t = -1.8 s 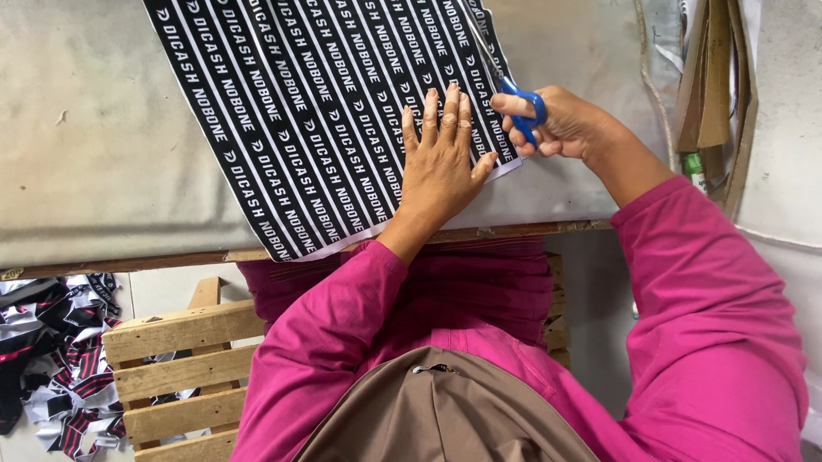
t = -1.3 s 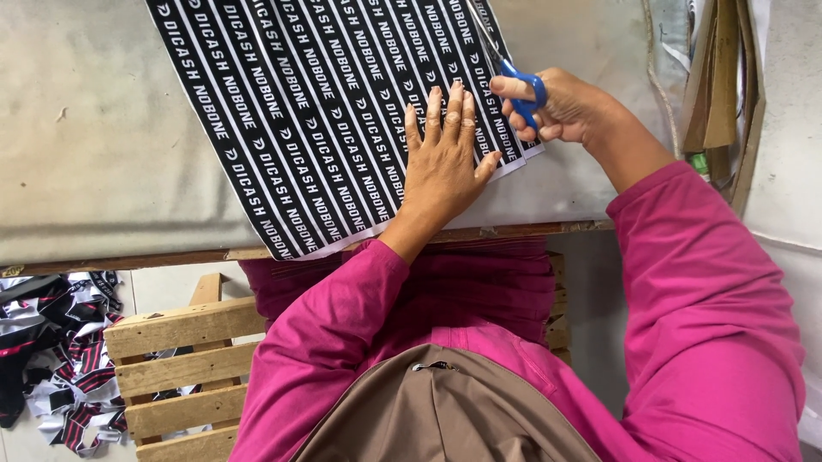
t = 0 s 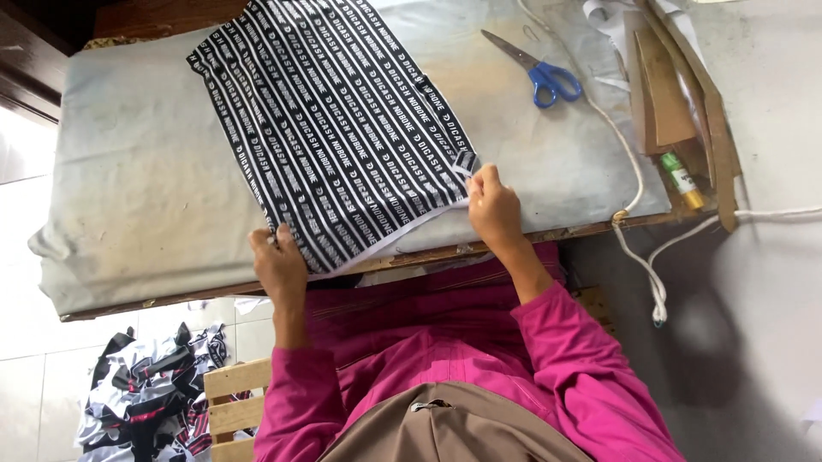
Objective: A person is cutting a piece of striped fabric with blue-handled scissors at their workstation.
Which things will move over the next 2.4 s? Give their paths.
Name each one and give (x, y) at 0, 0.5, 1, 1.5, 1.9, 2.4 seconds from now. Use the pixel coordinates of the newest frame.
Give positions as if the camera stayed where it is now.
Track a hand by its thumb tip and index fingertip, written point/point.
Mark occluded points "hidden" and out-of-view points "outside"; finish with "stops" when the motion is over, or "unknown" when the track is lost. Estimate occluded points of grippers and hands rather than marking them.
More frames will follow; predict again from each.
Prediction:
black-and-white striped fabric with lettering: (337, 128) (326, 183) (320, 158) (308, 157) (310, 164) (306, 165)
left hand: (288, 230)/(278, 237) (291, 333)/(264, 324) (400, 152)/(388, 126) (394, 107)/(384, 82) (393, 107)/(382, 87) (376, 98)/(357, 77)
right hand: (466, 184)/(475, 187) (481, 251)/(490, 261) (497, 215)/(493, 220) (544, 281)/(538, 286) (529, 275)/(528, 273) (548, 94)/(555, 80)

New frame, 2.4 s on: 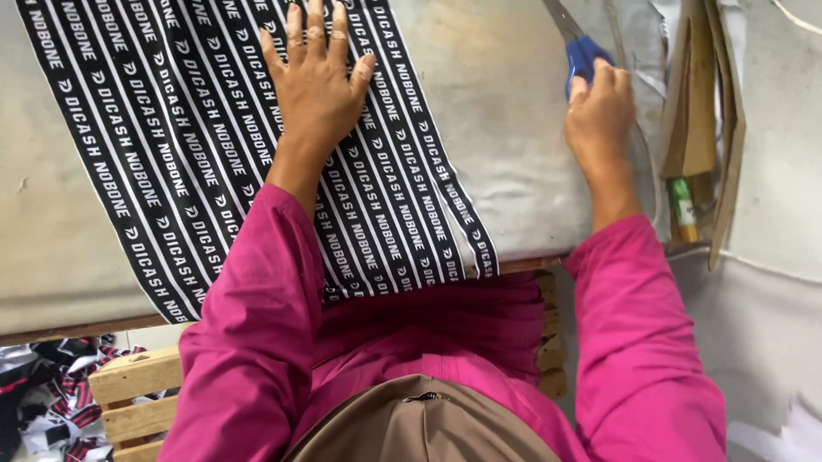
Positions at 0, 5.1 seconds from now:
blue-handled scissors: (577, 42) (395, 114)
right hand: (582, 82)/(595, 64) (392, 136)/(406, 166)

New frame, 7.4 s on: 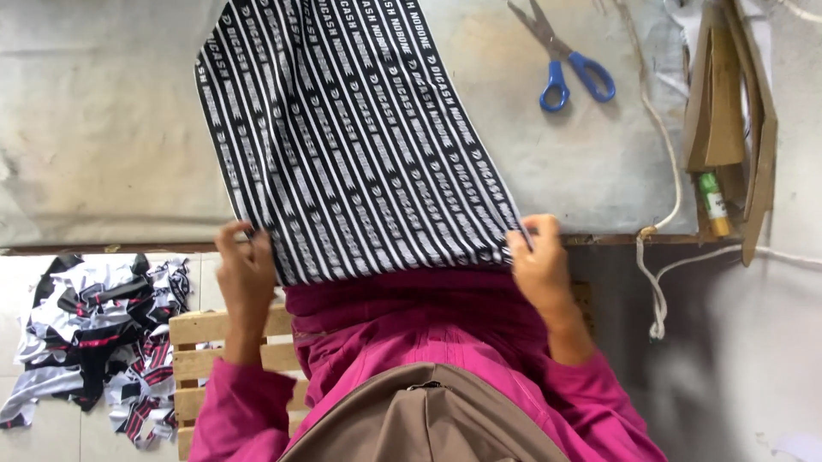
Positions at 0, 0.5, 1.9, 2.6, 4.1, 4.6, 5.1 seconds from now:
black-and-white striped fabric with lettering: (353, 135) (378, 166) (395, 116) (414, 107) (384, 115) (383, 116) (360, 120)
left hand: (265, 241)/(251, 231) (306, 289)/(291, 273) outside outside (279, 52)/(248, 33) (329, 37)/(329, 32) (454, 144)/(434, 102)
right hand: (510, 233)/(523, 226) (530, 305)/(530, 296) (504, 235)/(511, 236) (517, 248)/(524, 234) (563, 110)/(586, 84) stops

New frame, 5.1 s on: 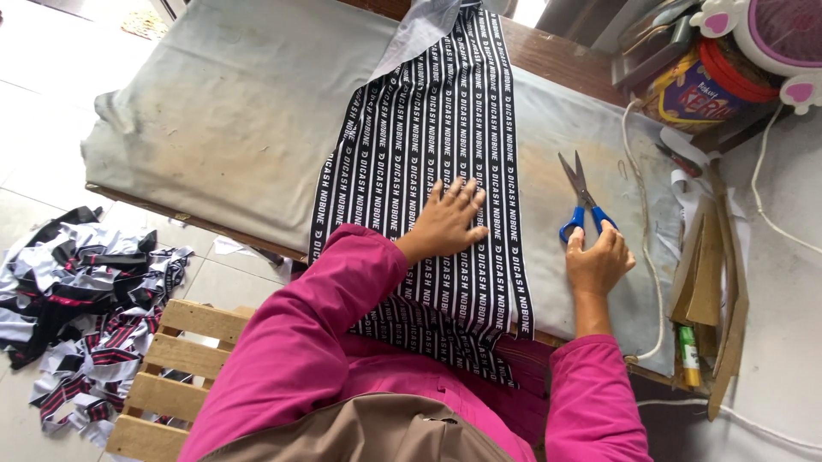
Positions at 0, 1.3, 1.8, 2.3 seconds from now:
blue-handled scissors: (586, 200) (522, 361) (519, 332) (524, 347)
black-and-white striped fabric with lettering: (424, 186) hidden hidden (423, 225)
right hand: (578, 234)/(603, 223) (523, 394)/(510, 400) (520, 358)/(510, 369) (525, 373)/(515, 382)

